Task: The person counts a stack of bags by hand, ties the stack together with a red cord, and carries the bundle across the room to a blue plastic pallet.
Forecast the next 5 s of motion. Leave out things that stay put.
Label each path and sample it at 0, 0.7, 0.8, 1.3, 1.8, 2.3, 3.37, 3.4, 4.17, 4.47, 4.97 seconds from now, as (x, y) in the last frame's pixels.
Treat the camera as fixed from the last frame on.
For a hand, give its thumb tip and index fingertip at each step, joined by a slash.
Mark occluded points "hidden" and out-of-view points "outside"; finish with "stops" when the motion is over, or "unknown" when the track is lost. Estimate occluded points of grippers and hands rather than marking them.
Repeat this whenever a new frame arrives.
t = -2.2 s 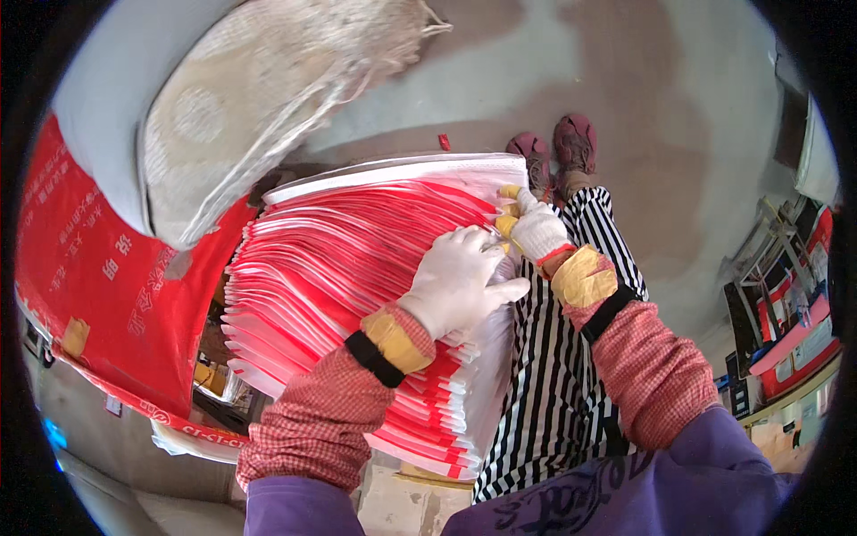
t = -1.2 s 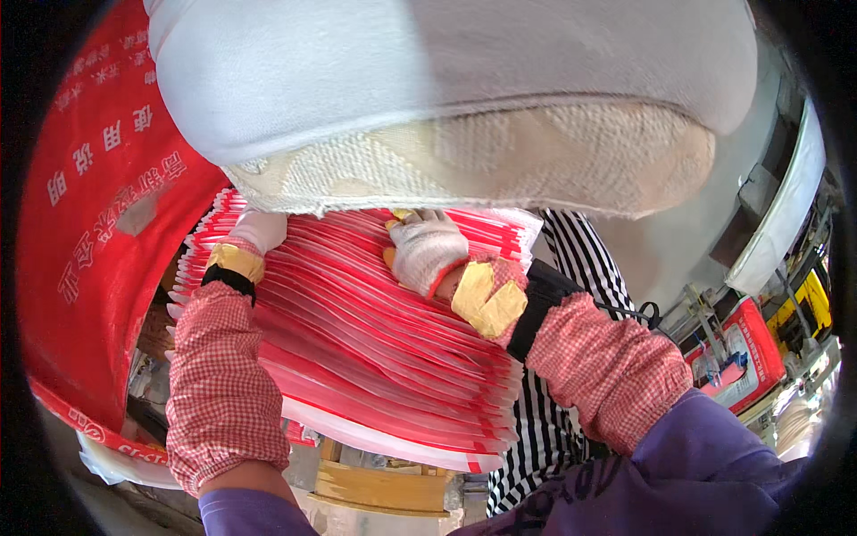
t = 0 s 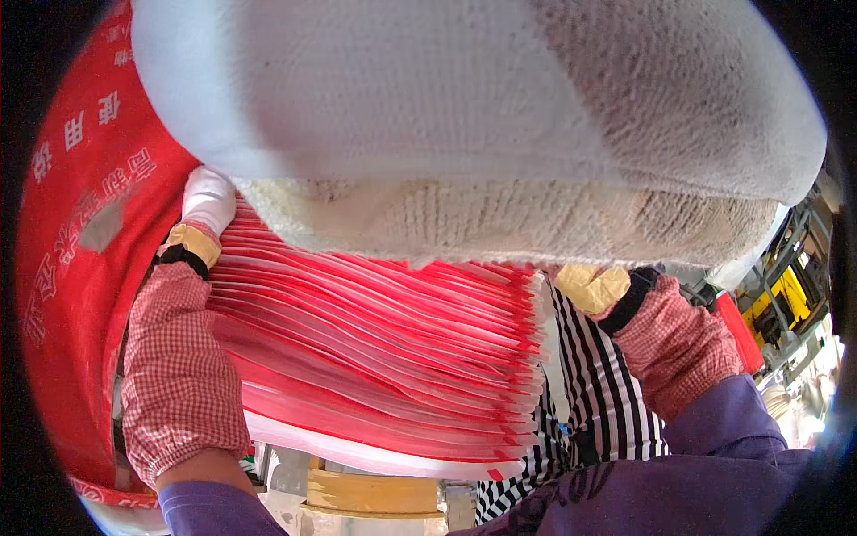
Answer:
stack of red and white woven bags: (375, 348) (369, 379) (369, 374) (358, 366) (370, 367) (364, 348) (354, 337) (357, 333) (387, 311) (375, 318) (358, 350)
left hand: (215, 181)/(219, 171) (256, 205)/(268, 194) (266, 214)/(279, 202) (279, 260)/(294, 242) (294, 259)/(305, 240) (305, 239)/(301, 236) (264, 210)/(272, 217) (257, 212)/(268, 219) (278, 203)/(272, 195) (217, 250)/(221, 244) (288, 392)/(281, 392)
right hand: (541, 268)/(532, 252) (436, 291)/(431, 271) (475, 298)/(471, 290) (464, 299)/(457, 293) (458, 284)/(456, 274) (385, 250)/(391, 254) (360, 266)/(364, 254) (357, 270)/(361, 256) (525, 291)/(523, 290) (502, 268)/(513, 273) (465, 424)/(438, 387)

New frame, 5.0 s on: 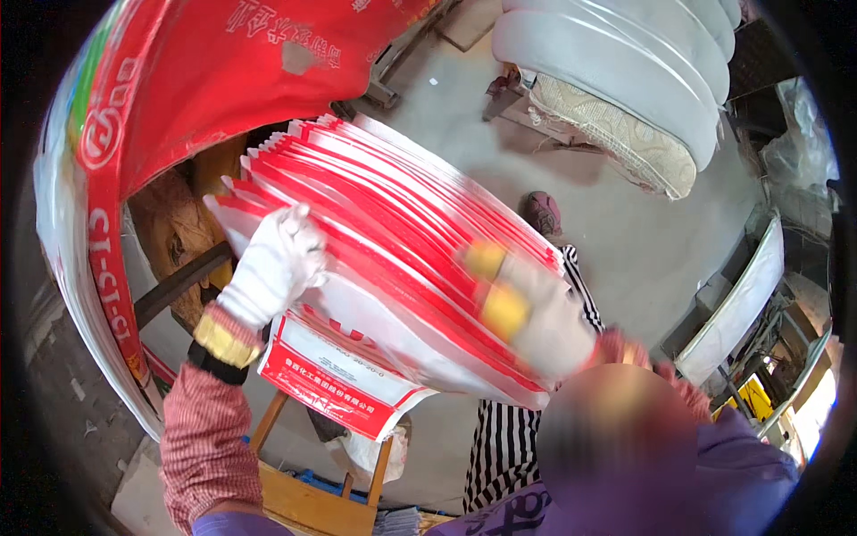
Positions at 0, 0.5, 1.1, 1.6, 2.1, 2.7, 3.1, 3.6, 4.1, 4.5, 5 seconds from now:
stack of red and white woven bags: (382, 281) (396, 278) (382, 260) (373, 253) (378, 260) (398, 296) (433, 299) (410, 270) stops
red plastic cord: hidden hidden hidden hidden (263, 238) (394, 303) (429, 323) (447, 365) (477, 344) (495, 330) (490, 338)
left hand: (318, 272)/(316, 264) (389, 202)/(381, 196) (317, 154)/(288, 146) (300, 195)/(301, 194) (289, 232)/(287, 224) (410, 324)/(415, 313) (424, 328)/(427, 326) (458, 364)/(461, 363) (473, 337)/(474, 336) (486, 334)/(483, 332) (492, 350)/(491, 346)
right hand: (484, 304)/(474, 262) (497, 315)/(487, 284) (496, 275)/(493, 266) (505, 270)/(500, 263) (507, 272)/(499, 261) (504, 277)/(493, 251) (544, 279)/(543, 261) (487, 335)/(482, 326) (495, 361)/(491, 360) (511, 349)/(502, 339) (496, 329)/(493, 318)

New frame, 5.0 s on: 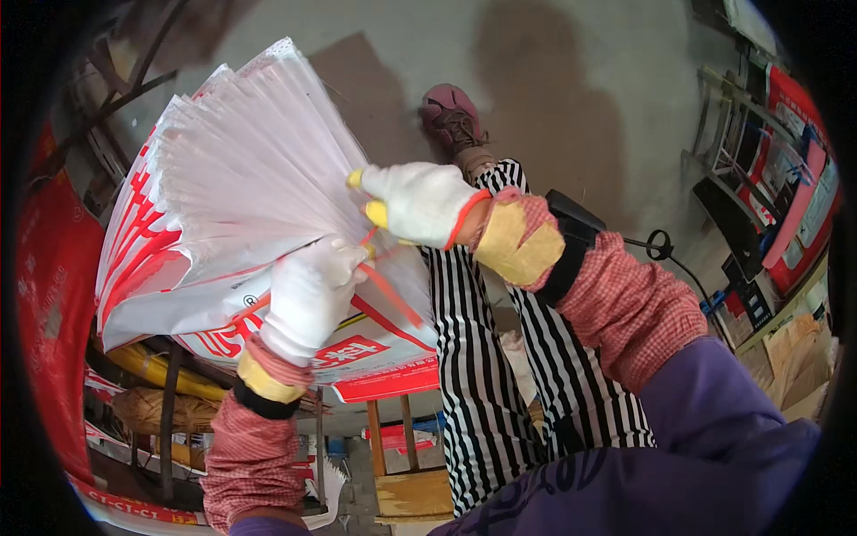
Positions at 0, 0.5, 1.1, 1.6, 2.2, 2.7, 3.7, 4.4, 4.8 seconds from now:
red plastic cord: (367, 249) (354, 237) (344, 267) (323, 250) (331, 244) (362, 223) (338, 275) (281, 287) (264, 379)
left hand: (369, 273)/(364, 268) (353, 284)/(352, 277) (316, 313)/(330, 328) (288, 298)/(287, 283) (447, 290)/(454, 280) (366, 255)/(358, 222) (347, 222)/(349, 216) (311, 237)/(304, 244) (309, 405)/(298, 400)
right hand: (372, 224)/(370, 205) (358, 226)/(355, 234) (390, 289)/(406, 275) (368, 245)/(371, 236) (352, 246)/(357, 238) (372, 213)/(375, 219) (367, 213)/(362, 197) (368, 189)/(380, 175) (455, 160)/(470, 150)

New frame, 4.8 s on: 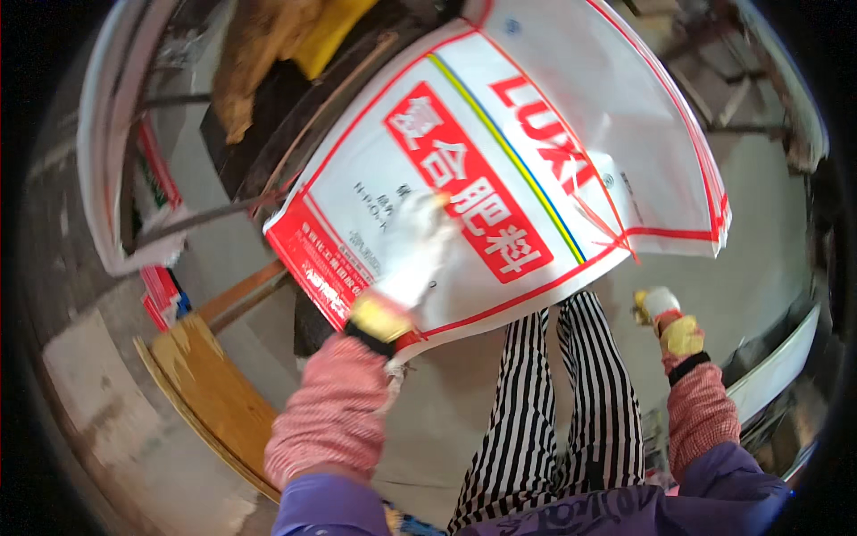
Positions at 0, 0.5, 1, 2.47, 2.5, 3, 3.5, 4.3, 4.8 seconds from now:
red plastic cord: hidden hidden (326, 172) (428, 347) (429, 347) (438, 331) (438, 318) (426, 333) (437, 347)
left hand: (454, 223)/(443, 203) (186, 364)/(159, 350) (177, 372)/(157, 359) (244, 362)/(261, 346) (271, 363)/(293, 346) (424, 327)/(428, 327) (426, 316)/(429, 316) (424, 333)/(419, 334) (418, 337)/(415, 341)
right hand: (634, 303)/(636, 309) (532, 241)/(535, 239) (331, 184)/(333, 170) (413, 349)/(408, 346) (415, 352)/(410, 348) (449, 331)/(446, 324) (407, 338)/(419, 339) (418, 328)/(430, 334) (466, 333)/(475, 326)

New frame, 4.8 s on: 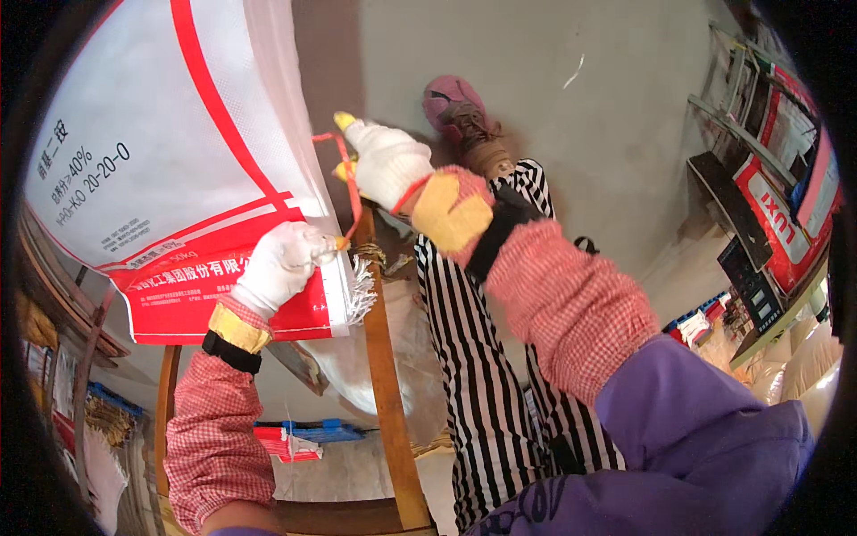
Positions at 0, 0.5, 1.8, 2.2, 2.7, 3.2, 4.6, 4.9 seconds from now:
red plastic cord: (352, 221) (321, 232) (282, 223) (315, 251) (295, 228) (346, 219) (326, 219) (310, 210)
left hand: (315, 246)/(319, 256) (334, 239)/(338, 239) (226, 246)/(231, 226) (295, 252)/(330, 290) (278, 237)/(268, 251) (349, 245)/(336, 205) (298, 227)/(301, 225) (214, 250)/(209, 243)
right hand: (350, 149)/(351, 125) (324, 229)/(318, 240) (374, 171)/(365, 174) (337, 247)/(319, 245) (339, 241)/(342, 228) (345, 207)/(354, 223) (348, 212)/(352, 201) (385, 202)/(399, 189)

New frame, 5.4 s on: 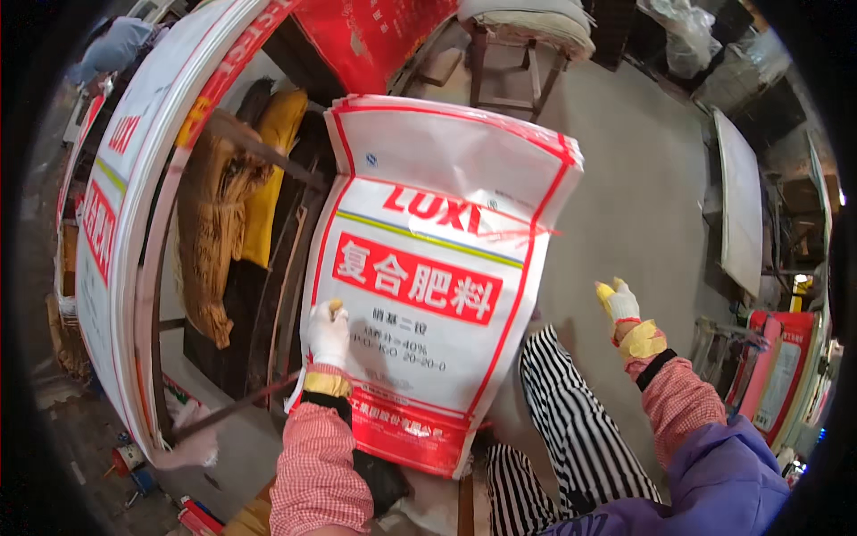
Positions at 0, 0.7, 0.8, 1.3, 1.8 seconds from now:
stack of red and white woven bags: (422, 281) (441, 272) (442, 274) (432, 287) (427, 255)
red plastic cord: (489, 212) (530, 236) (526, 240) (521, 259) (557, 270)
left hand: (341, 311)/(334, 306) (345, 173)/(332, 163) (345, 176)/(332, 173) (321, 181)/(308, 176) (285, 170)/(289, 168)
right hand: (597, 283)/(616, 279) (585, 184)/(585, 195) (582, 186)/(582, 198) (577, 190)/(571, 202) (609, 276)/(603, 282)

